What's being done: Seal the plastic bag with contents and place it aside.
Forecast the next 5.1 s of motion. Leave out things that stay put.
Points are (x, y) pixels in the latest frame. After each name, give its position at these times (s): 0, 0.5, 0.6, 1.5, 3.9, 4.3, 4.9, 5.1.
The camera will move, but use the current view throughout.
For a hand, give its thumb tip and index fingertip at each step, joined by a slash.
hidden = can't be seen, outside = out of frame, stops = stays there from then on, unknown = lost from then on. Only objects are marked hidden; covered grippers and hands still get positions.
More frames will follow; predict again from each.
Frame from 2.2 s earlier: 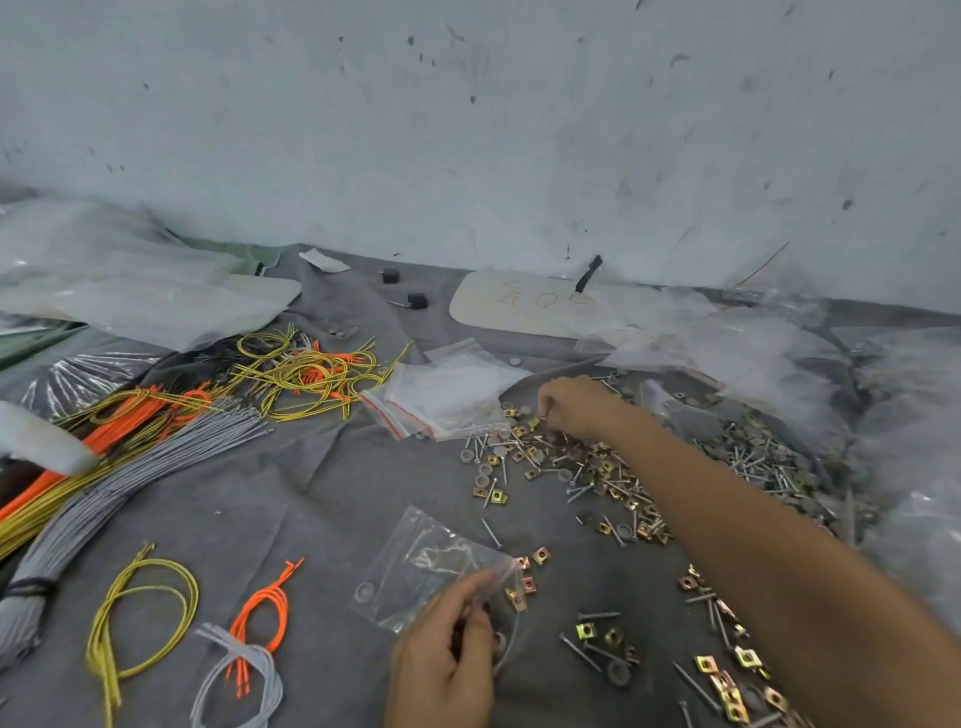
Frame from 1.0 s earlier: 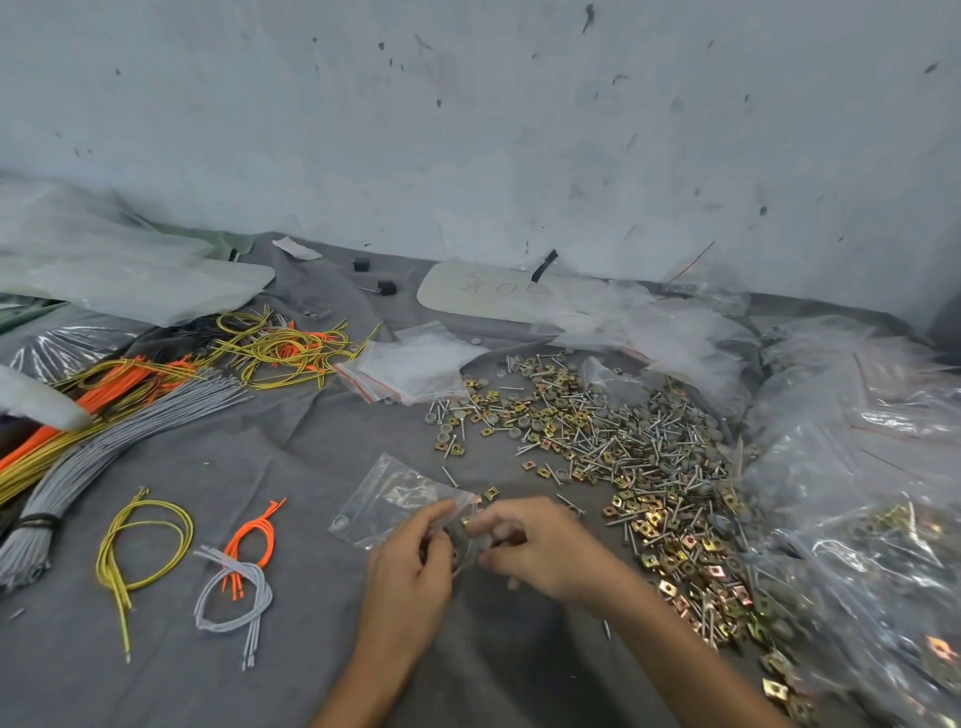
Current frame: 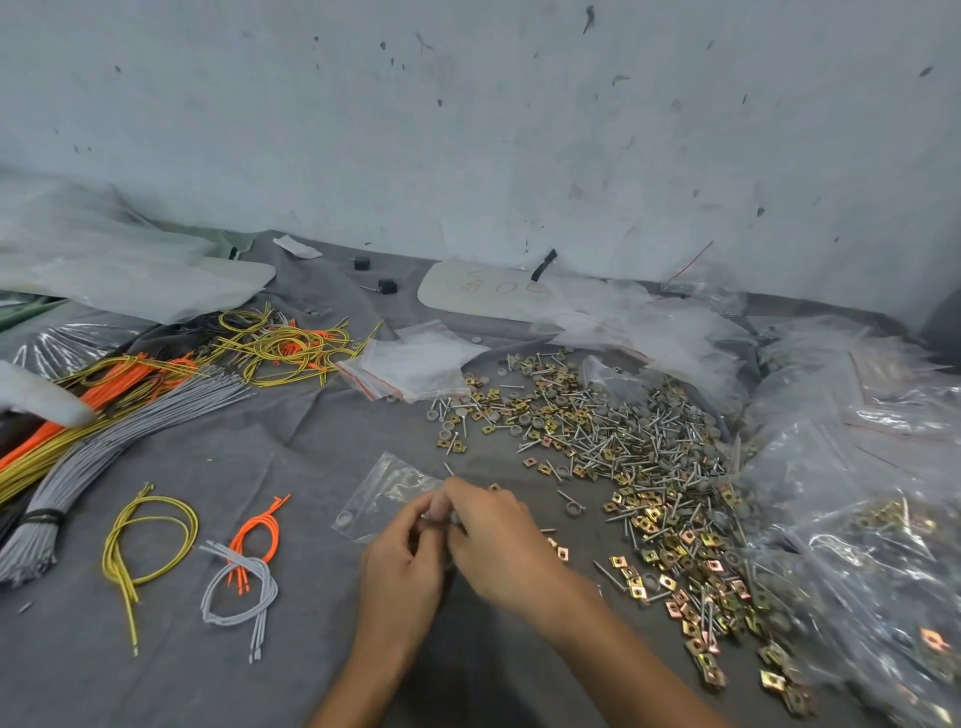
clear zip bag with hardware: (398, 504) (394, 503) (398, 502) (493, 482) hidden hidden hidden hidden
left hand: (437, 520)/(455, 499) (435, 527)/(444, 490) (441, 531)/(438, 496) (472, 475)/(462, 468) unknown
right hand: (456, 521)/(433, 517) (463, 517)/(441, 505) (462, 501)/(455, 475) (531, 434)/(512, 422) unknown

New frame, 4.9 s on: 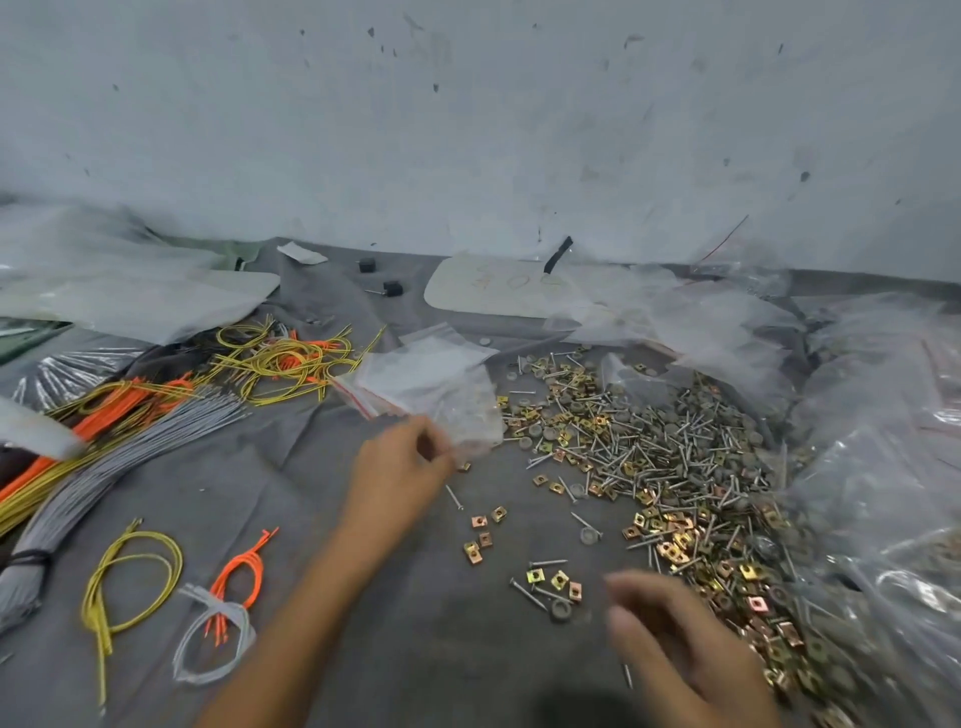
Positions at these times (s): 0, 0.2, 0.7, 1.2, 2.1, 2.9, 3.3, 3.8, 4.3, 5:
clear zip bag: hidden (502, 543) (458, 603) (472, 610) (398, 573) (418, 562) (420, 576) (402, 580) stops

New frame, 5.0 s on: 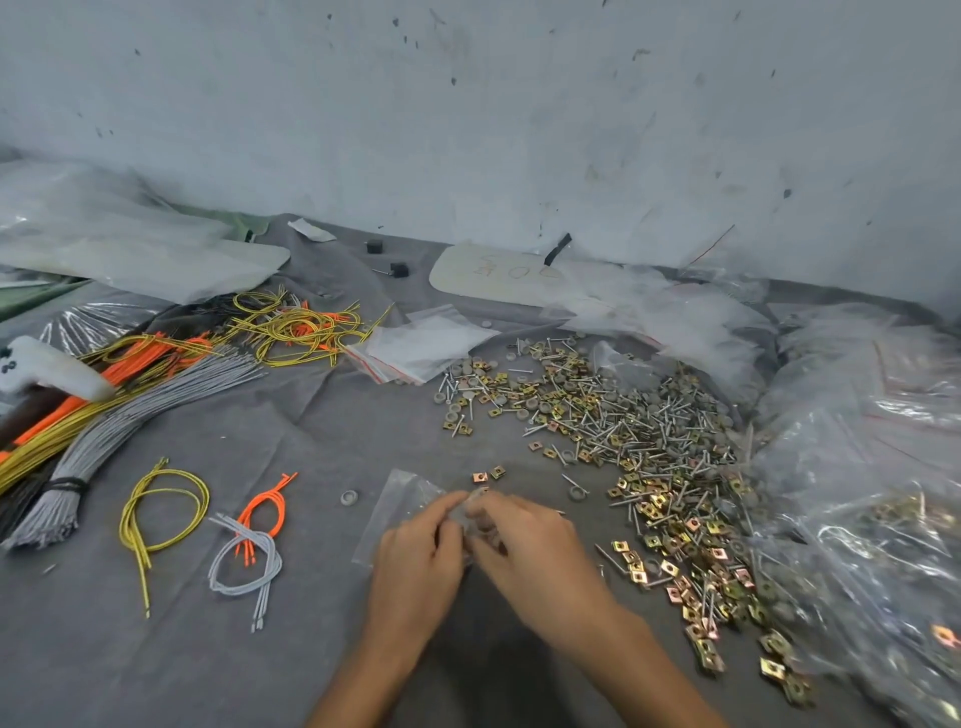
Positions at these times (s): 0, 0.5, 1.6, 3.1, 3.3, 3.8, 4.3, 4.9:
left hand: (446, 520)/(468, 490) (450, 518)/(472, 489) (467, 525)/(482, 490) stops
right hand: (470, 531)/(462, 511) (575, 472)/(586, 485) (487, 541)/(475, 524) (539, 512)/(546, 516) (497, 547)/(499, 543) (534, 509)/(525, 502) (550, 501)/(555, 508) (489, 522)/(493, 521)

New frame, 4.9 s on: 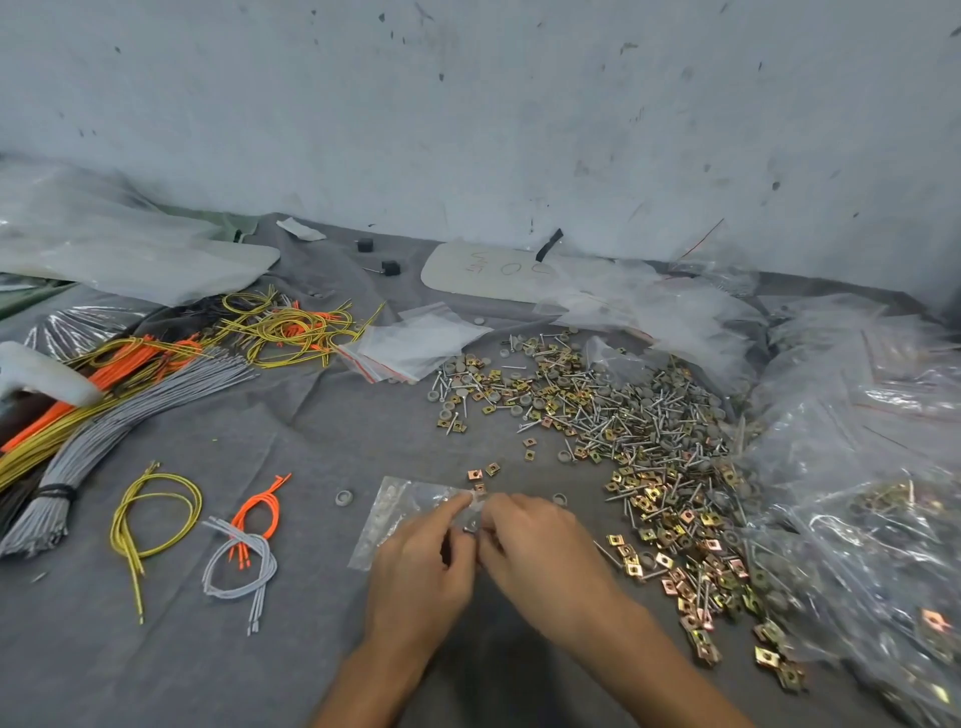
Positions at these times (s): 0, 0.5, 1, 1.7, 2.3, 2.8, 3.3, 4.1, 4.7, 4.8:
copper-colored square clip nut: (475, 474) (475, 474) (475, 474) (475, 474) (475, 474) (475, 474) (475, 474) (513, 474) (469, 499) hidden
left hand: (460, 528)/(470, 494) (454, 529)/(472, 493) (457, 531)/(471, 489) (461, 534)/(477, 496) (456, 535)/(470, 497) (453, 534)/(466, 495) (450, 530)/(463, 493) (448, 526)/(464, 490) (438, 524)/(451, 489) (429, 524)/(444, 487)
right hand: (484, 519)/(488, 518) (548, 461)/(548, 471) (581, 450)/(590, 464) (576, 452)/(584, 466) (502, 550)/(505, 557) (477, 516)/(465, 511) (492, 473)/(472, 453) (516, 477)/(507, 473) (476, 497)/(473, 486) (489, 467)/(483, 459)

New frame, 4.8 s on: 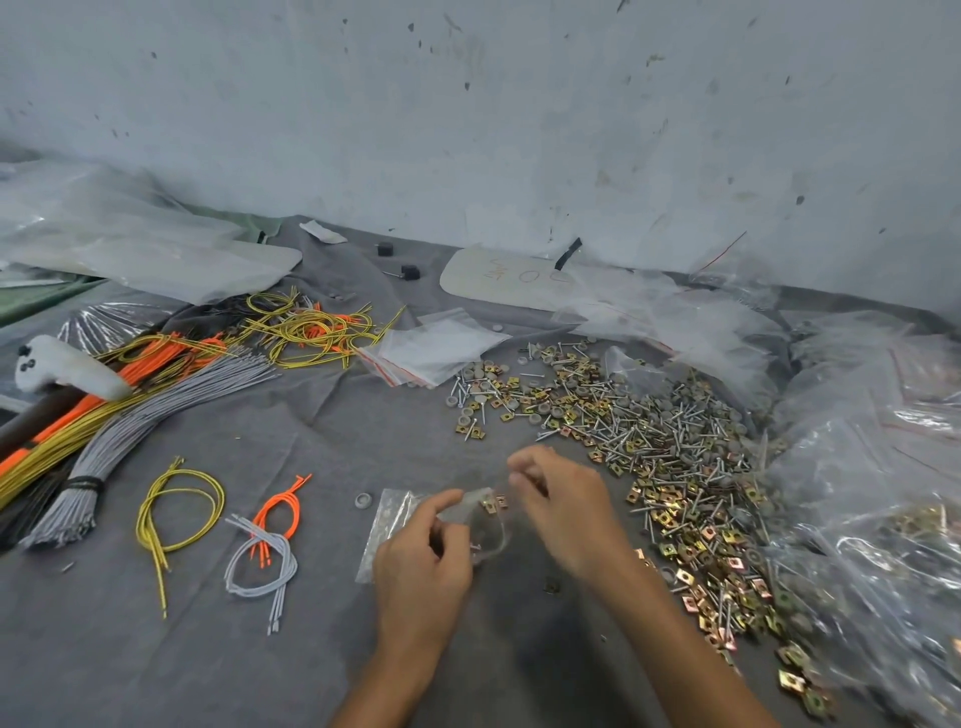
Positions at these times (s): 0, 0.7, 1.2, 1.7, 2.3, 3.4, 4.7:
right hand: (510, 475)/(503, 466) (535, 493)/(521, 486) (532, 497)/(534, 488) (482, 533)/(470, 523) (484, 536)/(478, 510) (556, 469)/(541, 467) (477, 531)/(483, 522)

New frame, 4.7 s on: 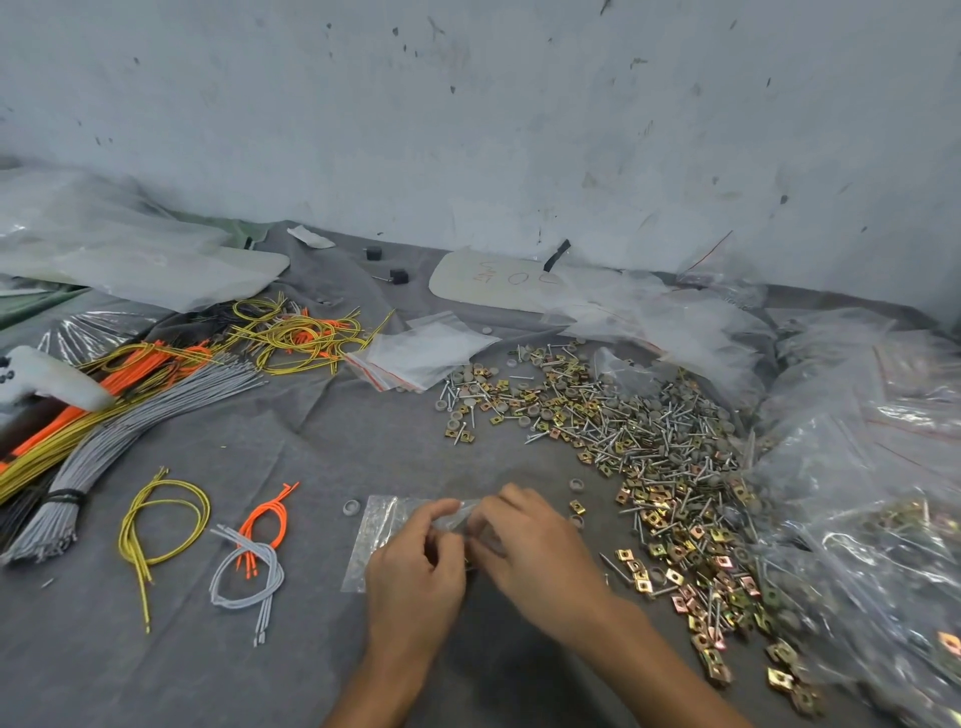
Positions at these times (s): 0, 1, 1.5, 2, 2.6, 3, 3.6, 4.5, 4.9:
clear zip bag: (411, 537) (422, 526) (423, 523) (425, 524) (425, 528) (422, 530) (420, 531) (424, 532) (415, 532)
handful of screws and clip nuts: (478, 399) (478, 399) (478, 399) (470, 392) (518, 486) (522, 498) stops
right hand: (465, 536)/(471, 526) (516, 364)/(507, 367) (464, 364)/(476, 377) (432, 385)/(445, 376) (521, 492)/(519, 493) (525, 472)/(524, 481) (463, 533)/(462, 527) (480, 460)/(480, 460) (477, 533)/(467, 521)

